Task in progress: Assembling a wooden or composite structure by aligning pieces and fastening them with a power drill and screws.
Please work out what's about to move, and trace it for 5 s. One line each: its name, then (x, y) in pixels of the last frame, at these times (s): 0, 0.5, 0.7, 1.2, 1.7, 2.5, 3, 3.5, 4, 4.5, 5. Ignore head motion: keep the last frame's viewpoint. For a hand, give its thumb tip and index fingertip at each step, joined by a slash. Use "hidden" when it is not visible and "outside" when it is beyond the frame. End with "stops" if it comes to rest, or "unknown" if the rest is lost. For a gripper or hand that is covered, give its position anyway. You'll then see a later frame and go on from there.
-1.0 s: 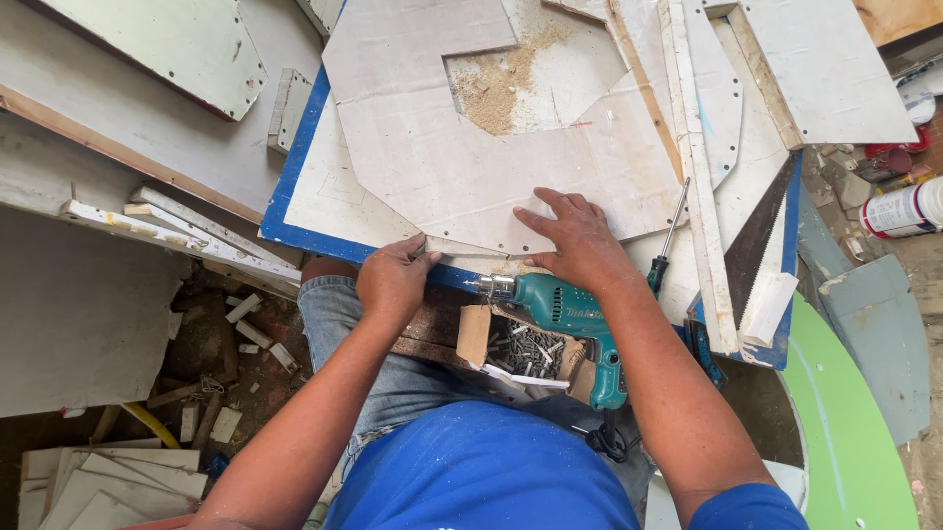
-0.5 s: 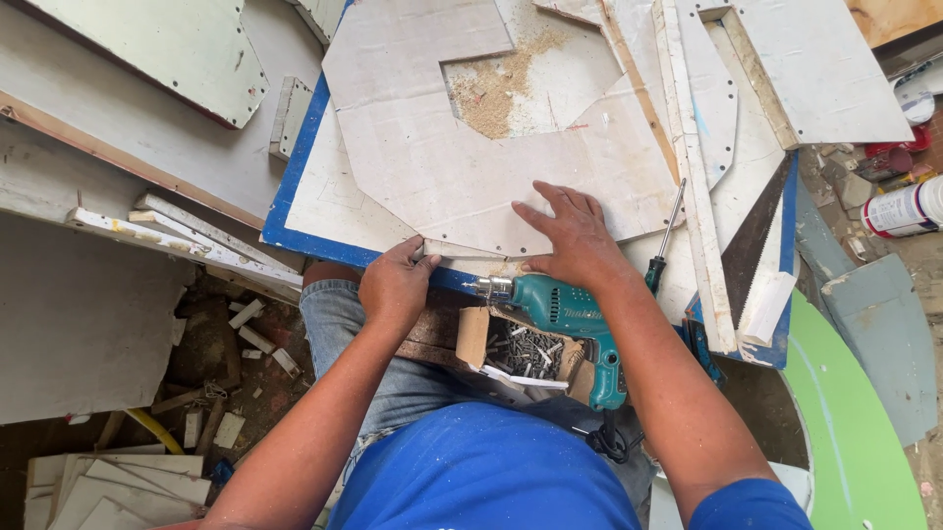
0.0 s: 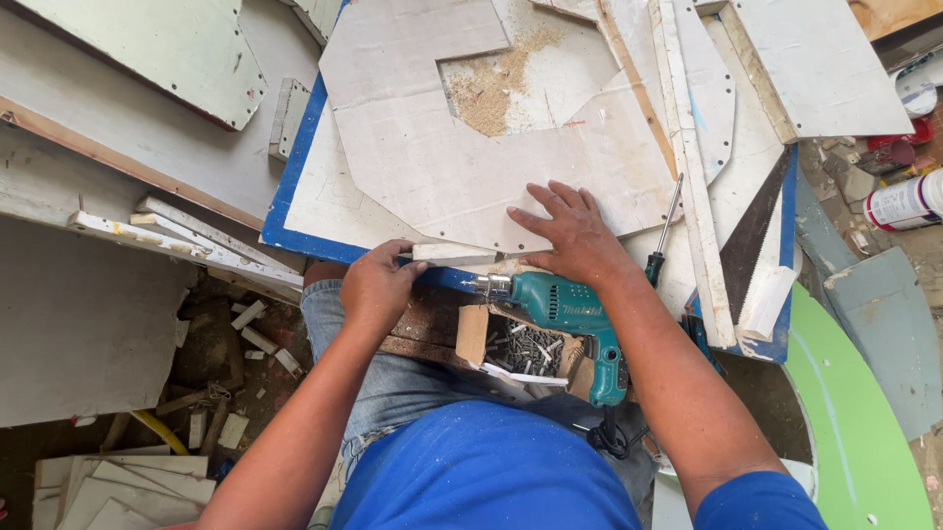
small white wooden block: (454, 253) (451, 259) (443, 258) (435, 244) (466, 254) (459, 244) stops
left hand: (421, 270)/(414, 253) (415, 273)/(409, 257) (405, 270)/(402, 254) (446, 248)/(429, 233) (450, 267)/(451, 243) (448, 256)/(428, 247) (438, 252)/(414, 249) (433, 254)/(413, 244) (425, 248)/(414, 241) (425, 245)/(414, 242) (437, 248)/(414, 240)
right hand: (518, 261)/(511, 218) (507, 271)/(503, 206) (501, 271)/(492, 205) (485, 261)/(489, 201) (498, 255)/(485, 209) (499, 250)/(489, 216) (497, 249)/(492, 212) (517, 264)/(511, 211) (499, 265)/(490, 211) (501, 263)/(488, 219) (503, 188)/(498, 163)

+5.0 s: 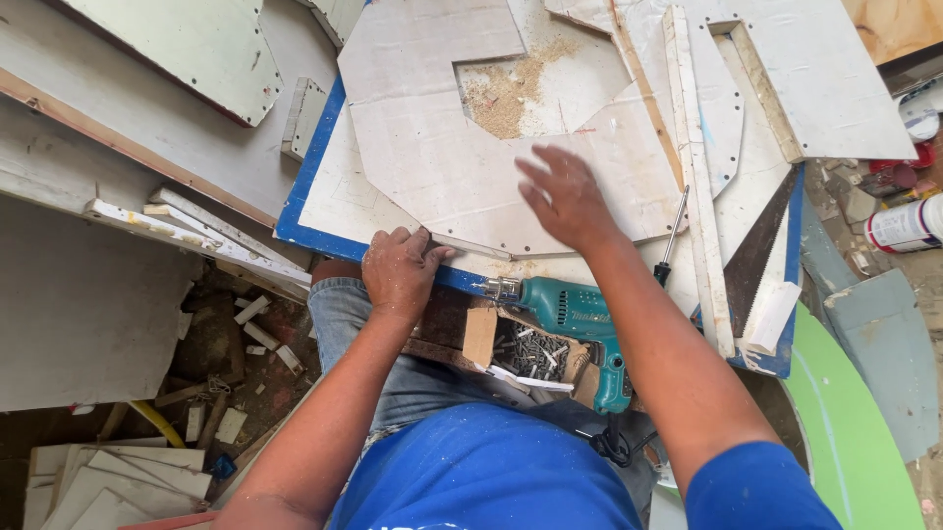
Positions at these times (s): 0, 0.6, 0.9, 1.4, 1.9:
large white C-shaped panel: (500, 172) (501, 169) (509, 164) (516, 185) (536, 143)
left hand: (450, 249)/(428, 239) (460, 247)/(437, 247) (483, 242)/(470, 236) (494, 264)/(472, 264) (496, 210)/(472, 211)
right hand: (519, 192)/(514, 167) (485, 154)/(517, 141) (513, 144)/(530, 126) (514, 158)/(527, 133) (616, 277)/(583, 255)

